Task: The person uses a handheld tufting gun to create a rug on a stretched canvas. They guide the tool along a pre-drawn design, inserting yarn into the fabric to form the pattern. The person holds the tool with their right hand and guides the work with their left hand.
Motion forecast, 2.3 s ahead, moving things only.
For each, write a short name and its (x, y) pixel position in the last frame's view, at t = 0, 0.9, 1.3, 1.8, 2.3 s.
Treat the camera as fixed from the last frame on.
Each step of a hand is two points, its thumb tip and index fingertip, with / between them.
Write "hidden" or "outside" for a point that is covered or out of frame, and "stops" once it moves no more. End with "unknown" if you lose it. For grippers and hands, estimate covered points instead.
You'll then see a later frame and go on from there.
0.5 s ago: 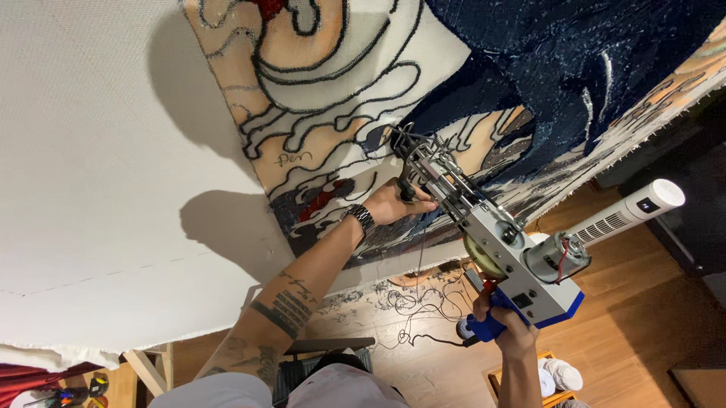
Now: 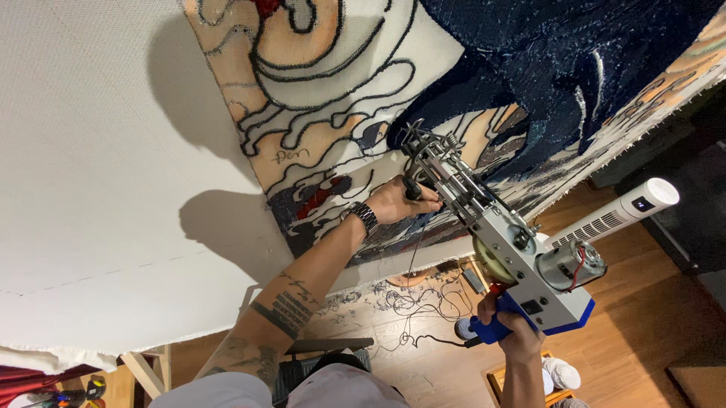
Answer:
silver and blue tufting gun: (505, 240) (470, 230) (463, 225) (447, 209) (444, 206)
left hand: (441, 207)/(439, 202) (417, 211)/(412, 203) (415, 206)/(404, 206) (395, 194)/(388, 190) (387, 177)/(391, 169)
right hand: (501, 311)/(505, 277) (477, 294)/(468, 267) (469, 285)/(467, 255) (451, 270)/(447, 245) (444, 261)/(443, 244)

